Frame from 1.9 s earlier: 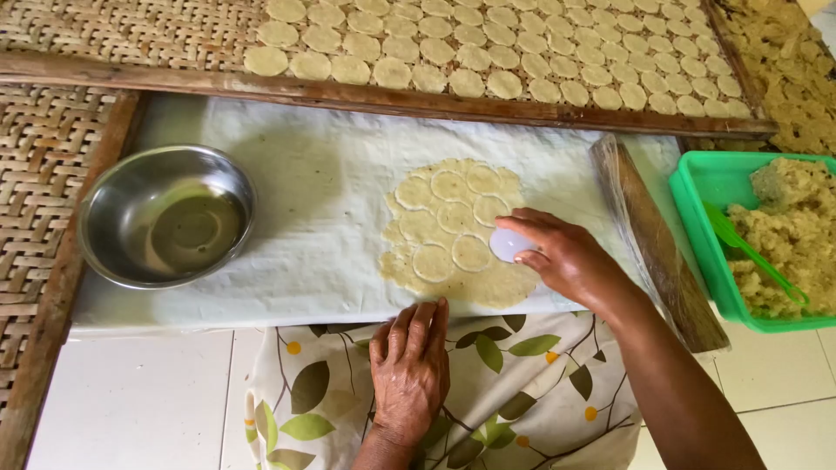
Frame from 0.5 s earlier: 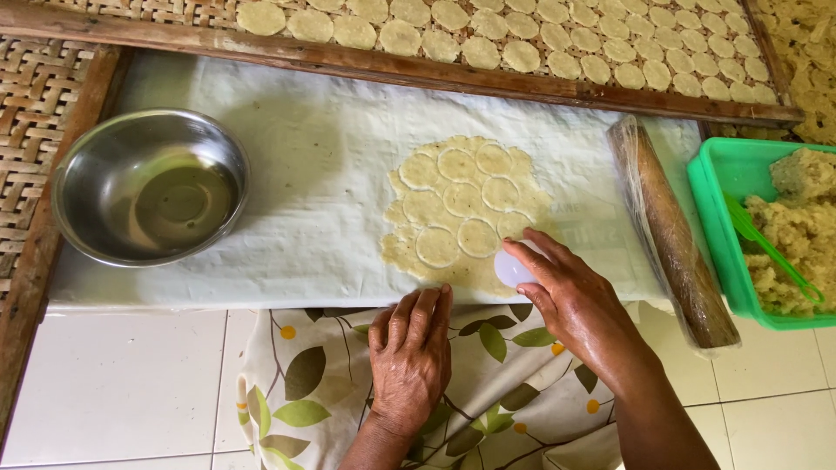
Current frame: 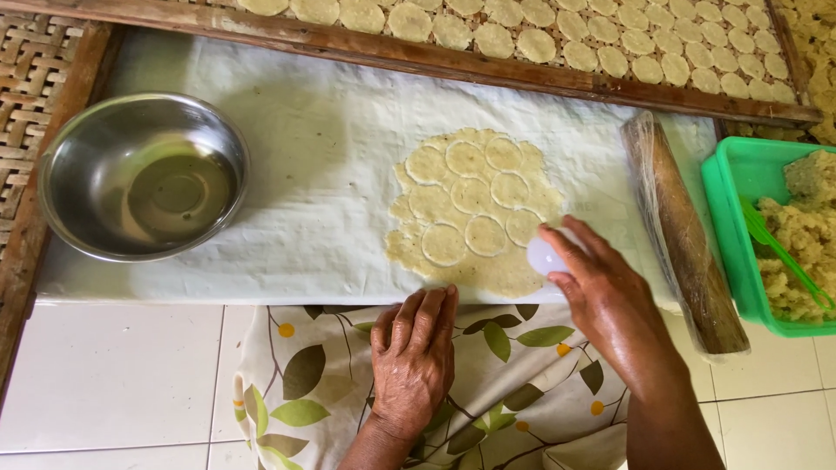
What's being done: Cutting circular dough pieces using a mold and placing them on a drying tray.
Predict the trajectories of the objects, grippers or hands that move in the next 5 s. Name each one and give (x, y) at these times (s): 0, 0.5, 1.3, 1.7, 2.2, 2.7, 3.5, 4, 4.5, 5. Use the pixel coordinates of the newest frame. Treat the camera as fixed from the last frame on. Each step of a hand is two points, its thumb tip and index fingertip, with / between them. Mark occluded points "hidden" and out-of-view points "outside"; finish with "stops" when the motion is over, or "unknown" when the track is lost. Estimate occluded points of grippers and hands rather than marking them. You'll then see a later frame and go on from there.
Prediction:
small translucent white round mold: (549, 255) (548, 257) (529, 263) (525, 264) (525, 264) (529, 264) (505, 271) (483, 270) stops
right hand: (558, 273)/(546, 226) (558, 277)/(545, 230) (537, 292)/(524, 243) (538, 295)/(518, 243) (541, 295)/(518, 243) (539, 294)/(520, 243) (512, 302)/(499, 247) (499, 298)/(477, 246) (495, 300)/(472, 248) (503, 302)/(477, 247)

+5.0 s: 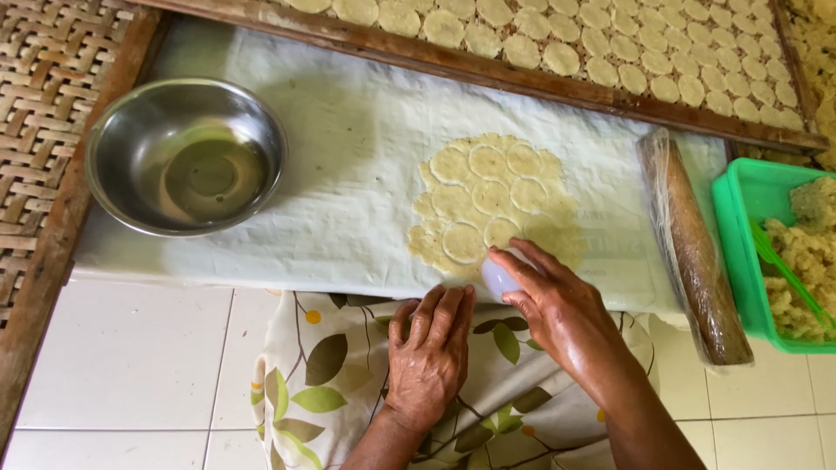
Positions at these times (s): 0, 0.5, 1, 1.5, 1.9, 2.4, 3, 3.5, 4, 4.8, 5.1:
small translucent white round mold: (500, 274) (573, 257) (647, 270) (647, 269) (637, 249) (632, 238) (658, 242) stops
larger wad of dough trimmings: hidden hidden hidden hidden hidden hidden (526, 296) (526, 299) (595, 289) (600, 184) (555, 154)
left hand: (462, 327)/(466, 286) (460, 335)/(470, 292) (459, 337)/(476, 293) (460, 339)/(478, 291) (460, 336)/(478, 291) (458, 334)/(475, 292) (458, 336)/(475, 291) (459, 335)/(474, 292) (457, 336)/(472, 292) (463, 345)/(479, 300) (489, 346)/(507, 327)
right hand: (519, 305)/(497, 250) (574, 282)/(582, 227) (632, 294)/(643, 247) (630, 291)/(642, 246) (626, 273)/(629, 227) (640, 274)/(631, 217) (533, 317)/(534, 297) (530, 315)/(534, 309) (602, 303)/(610, 288) (614, 197)/(618, 174) (576, 154)/(566, 142)

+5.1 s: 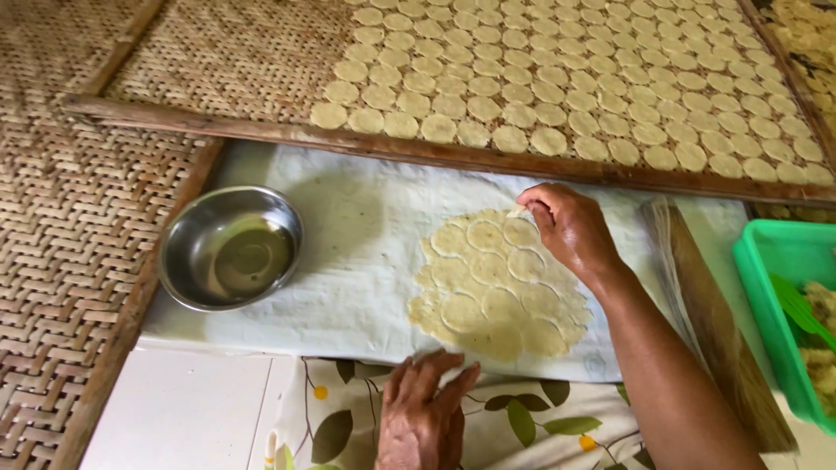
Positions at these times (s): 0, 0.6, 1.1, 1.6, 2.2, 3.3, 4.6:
larger wad of dough trimmings: (517, 211) (490, 199) (478, 205) (450, 198) (450, 211) (413, 220) (417, 257)
left hand: (463, 393)/(478, 374) (406, 215)/(429, 192) (407, 222)/(424, 195) (403, 221)/(422, 186) (430, 217)/(452, 197) (398, 229)/(400, 229) (411, 260)/(405, 242)
right hand: (535, 210)/(522, 201) (498, 199)/(485, 190) (490, 208)/(483, 199) (468, 193)/(447, 187) (462, 216)/(459, 211) (521, 217)/(488, 188) (536, 225)/(513, 202)

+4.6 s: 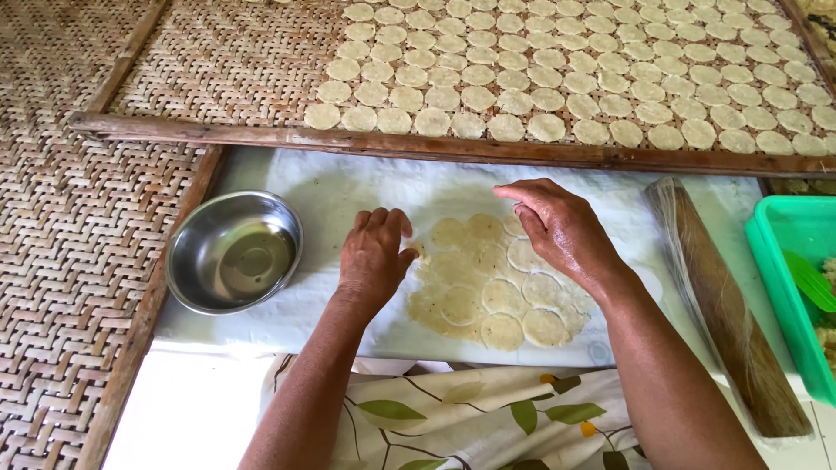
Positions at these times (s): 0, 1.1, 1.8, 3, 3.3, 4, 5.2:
larger wad of dough trimmings: (417, 253) (425, 282) (420, 308) (465, 349) (455, 330) (457, 329) (515, 214)
left hand: (410, 256)/(403, 239) (422, 281)/(418, 273) (414, 299)/(419, 299) (460, 371)/(448, 350) (459, 342)/(445, 326) (450, 347)/(447, 312) (504, 213)/(467, 174)
right hand: (523, 213)/(497, 191) (523, 221)/(495, 200) (526, 224)/(498, 205) (547, 234)/(520, 208) (546, 231)/(522, 207) (550, 229)/(525, 207) (510, 236)/(510, 201)

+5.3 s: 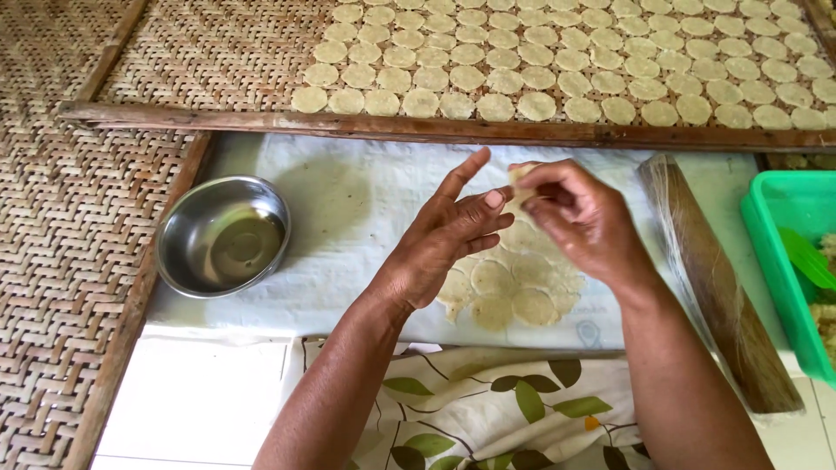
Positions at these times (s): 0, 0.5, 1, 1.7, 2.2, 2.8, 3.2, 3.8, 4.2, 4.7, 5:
larger wad of dough trimmings: (520, 185) (603, 165) (570, 162) hidden hidden (576, 160) stops
smaller strip of dough trimmings: hidden (546, 227) (546, 227) (541, 204) (543, 209) (542, 212) (545, 221) (552, 237) (554, 236) (569, 247) (578, 237)
left hand: (500, 200)/(482, 155) (533, 372)/(557, 369) (539, 390)/(557, 386) (539, 388)/(551, 383) (538, 383)/(545, 379) (535, 379)/(541, 376) (533, 383)/(543, 380) (526, 384)/(538, 379) (529, 384)/(545, 374) (523, 380)/(539, 372) (534, 398)/(546, 396)
right hand: (527, 208)/(526, 178) (618, 187)/(594, 144) (571, 184)/(539, 168) (540, 198)/(542, 196) (554, 199)/(538, 195) (545, 216)/(533, 191) (543, 215)/(550, 208) (563, 240)/(564, 237) (559, 235)/(556, 220) (571, 242)/(554, 217) (594, 230)/(574, 212)

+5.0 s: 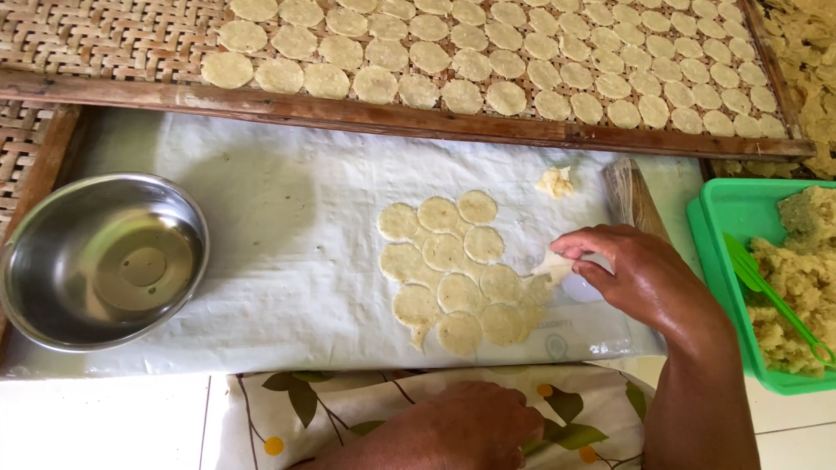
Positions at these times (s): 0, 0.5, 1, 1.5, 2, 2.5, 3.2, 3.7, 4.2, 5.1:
smaller strip of dough trimmings: (553, 268) (540, 290) (540, 306) (543, 321) (548, 314) (548, 319) (608, 267) (571, 166) (575, 173) (564, 190)
left hand: (513, 459)/(518, 448) (511, 468)/(528, 463) outside/(517, 461) (500, 469)/(509, 463) (507, 468)/(521, 464) (506, 466)/(514, 456) (510, 466)/(518, 457) (523, 456)/(525, 448) (517, 457)/(521, 452) outside/(533, 453)
right hand: (581, 272)/(559, 247) (548, 288)/(527, 260) (559, 315)/(552, 305) (568, 335)/(567, 327) (582, 328)/(555, 295) (560, 334)/(546, 319) (639, 276)/(618, 248) (600, 179)/(587, 158) (609, 180)/(582, 161) (588, 309)/(582, 273)

